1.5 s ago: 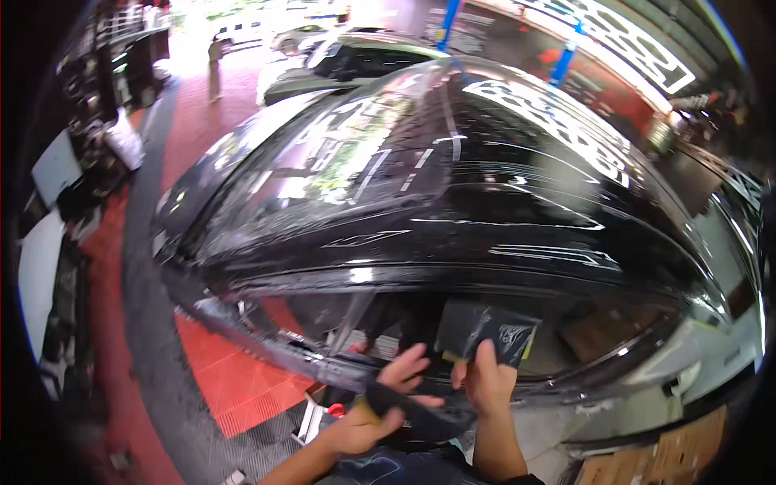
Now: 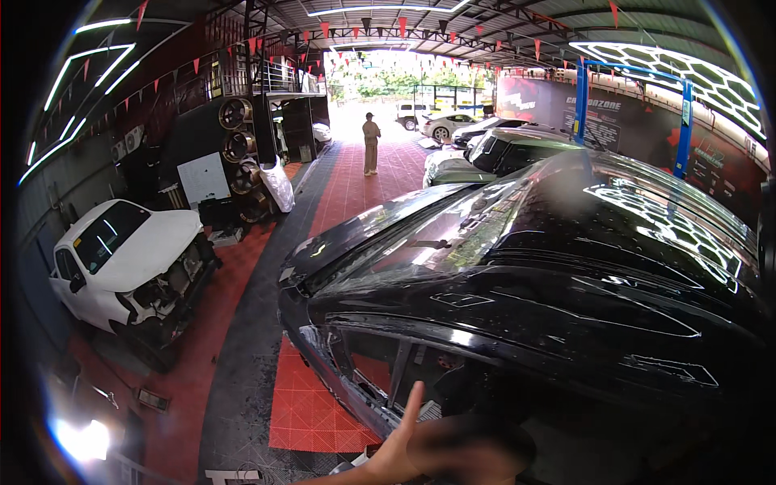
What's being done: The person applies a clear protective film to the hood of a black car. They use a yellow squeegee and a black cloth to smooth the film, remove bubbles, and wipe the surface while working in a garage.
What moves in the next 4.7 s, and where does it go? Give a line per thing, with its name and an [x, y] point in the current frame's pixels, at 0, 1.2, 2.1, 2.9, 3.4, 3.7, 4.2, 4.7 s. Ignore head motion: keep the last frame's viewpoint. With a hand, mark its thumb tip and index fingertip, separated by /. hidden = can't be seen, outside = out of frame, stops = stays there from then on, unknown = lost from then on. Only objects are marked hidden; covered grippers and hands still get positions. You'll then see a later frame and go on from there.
black sandpaper sheet with yellow backing: [475, 441] [490, 344] [415, 330] [395, 325] [461, 339] [372, 313] [392, 301] [422, 317]
black sandpaper sheets with yellow backing: hidden [745, 333] [740, 327] [758, 310] [747, 305] [751, 323] [716, 295] [677, 323]
left hand: [448, 439]/[440, 400] [489, 362]/[481, 306] [427, 360]/[435, 302] [407, 342]/[403, 299] [453, 351]/[453, 300] [381, 328]/[387, 298] [399, 316]/[405, 293] [422, 322]/[425, 296]
right hand: [459, 467]/[459, 459] [730, 342]/[719, 333] [717, 335]/[719, 338] [738, 328]/[736, 319] [730, 321]/[731, 315] [729, 337]/[716, 315] [717, 322]/[733, 270] [668, 374]/[690, 292]

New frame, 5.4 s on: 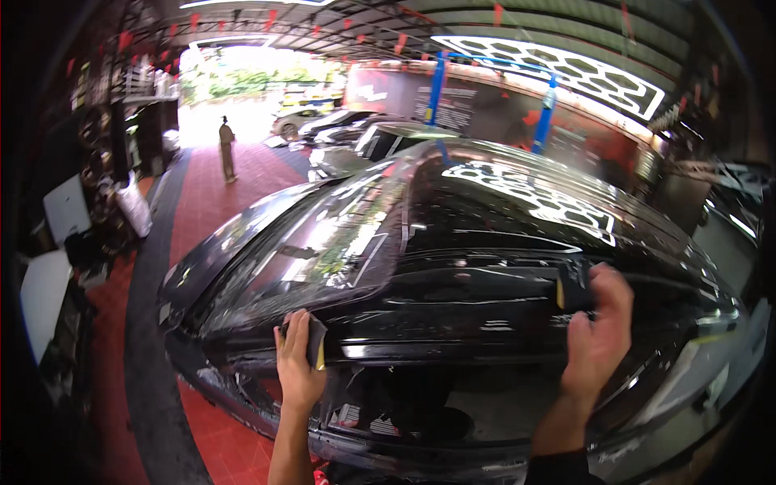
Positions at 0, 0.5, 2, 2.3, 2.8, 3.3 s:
black sandpaper sheet with yellow backing: [310, 339] [294, 335] [301, 336] [292, 341] [306, 344] [293, 354]
black sandpaper sheets with yellow backing: [575, 286] [580, 281] [580, 281] [580, 281] [571, 278] [614, 249]
left hand: [313, 346]/[301, 316] [298, 336]/[297, 316] [302, 334]/[303, 316] [297, 338]/[297, 319] [312, 337]/[308, 318] [296, 350]/[284, 327]
right hand: [564, 328]/[590, 283] outside outside [537, 376]/[538, 370] [591, 297]/[592, 273] [617, 256]/[613, 247]

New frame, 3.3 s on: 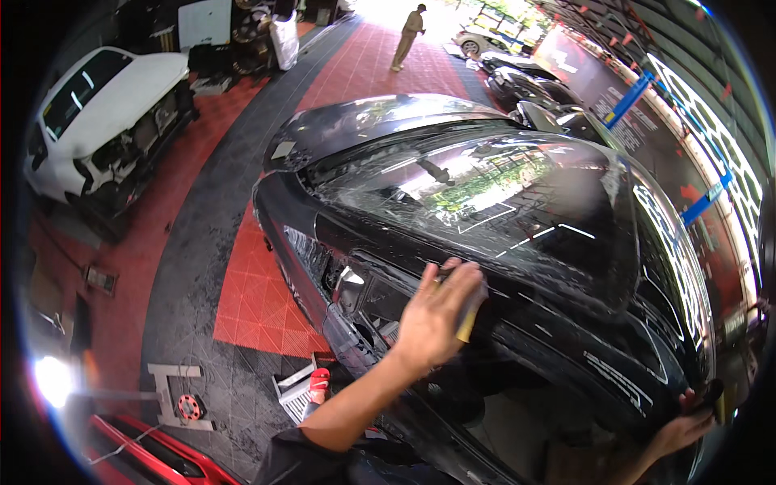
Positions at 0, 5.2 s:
black sandpaper sheet with yellow backing: [464, 303] [363, 239]
left hand: [469, 300]/[478, 271] [360, 243]/[339, 227]

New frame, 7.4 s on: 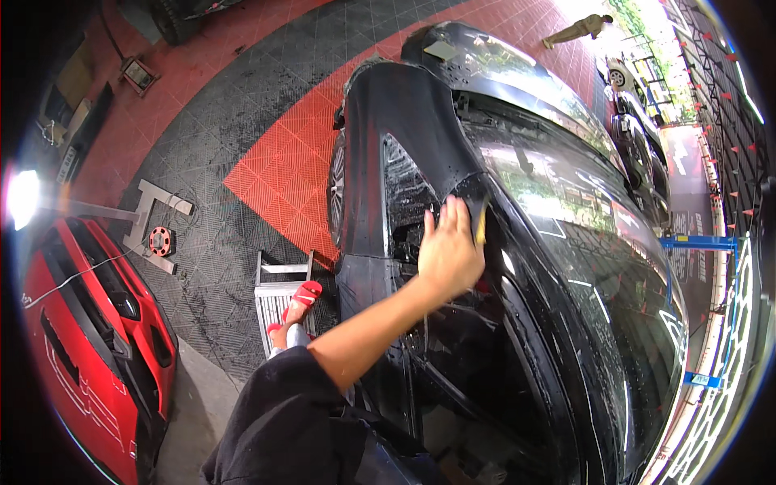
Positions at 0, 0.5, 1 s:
black sandpaper sheet with yellow backing: [470, 221] [484, 252] [469, 221]
left hand: [477, 227]/[460, 202] [482, 250]/[472, 219] [472, 240]/[471, 202]

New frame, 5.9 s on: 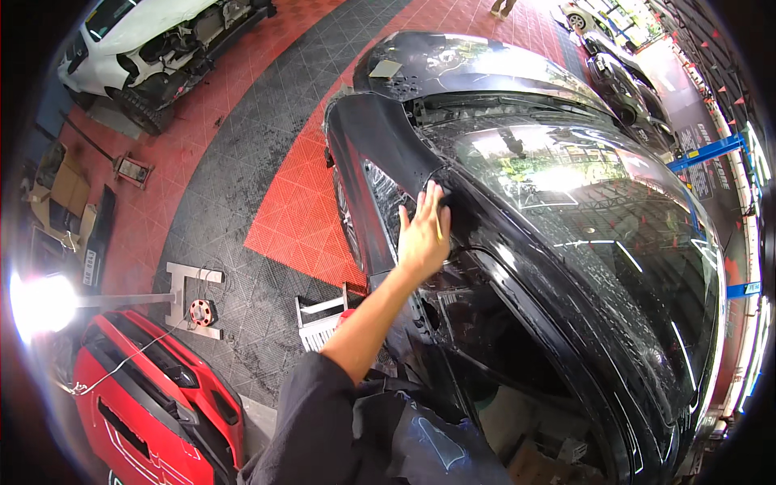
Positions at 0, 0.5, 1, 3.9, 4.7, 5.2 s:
black sandpaper sheet with yellow backing: [438, 209] [412, 241] [454, 222] [510, 270] [555, 333] [593, 359]
left hand: [451, 223]/[441, 194] [415, 238]/[401, 212] [469, 228]/[447, 211] [488, 273]/[525, 247] [549, 339]/[591, 320] [595, 354]/[613, 353]

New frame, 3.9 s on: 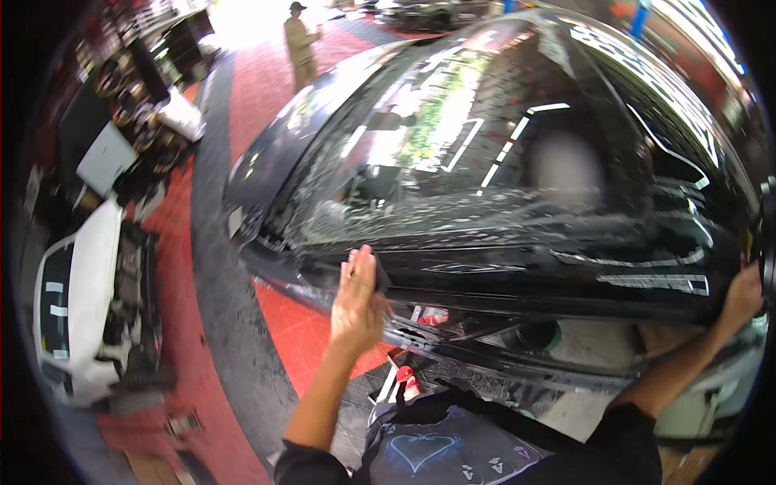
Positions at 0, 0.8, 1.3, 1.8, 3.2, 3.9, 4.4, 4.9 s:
black sandpaper sheet with yellow backing: [375, 276] [421, 296] [481, 277] [568, 292] [575, 310] [547, 301] [602, 283] [641, 264]
black sandpaper sheets with yellow backing: hidden [756, 246] [745, 262] hidden [735, 271] [759, 252] [758, 258] [753, 249]
left hand: [366, 294]/[363, 255] [436, 297]/[445, 252] [487, 266]/[509, 244] [569, 281]/[593, 268] [575, 296]/[597, 283] [540, 300]/[566, 252] [589, 283]/[625, 227] [630, 266]/[664, 214]

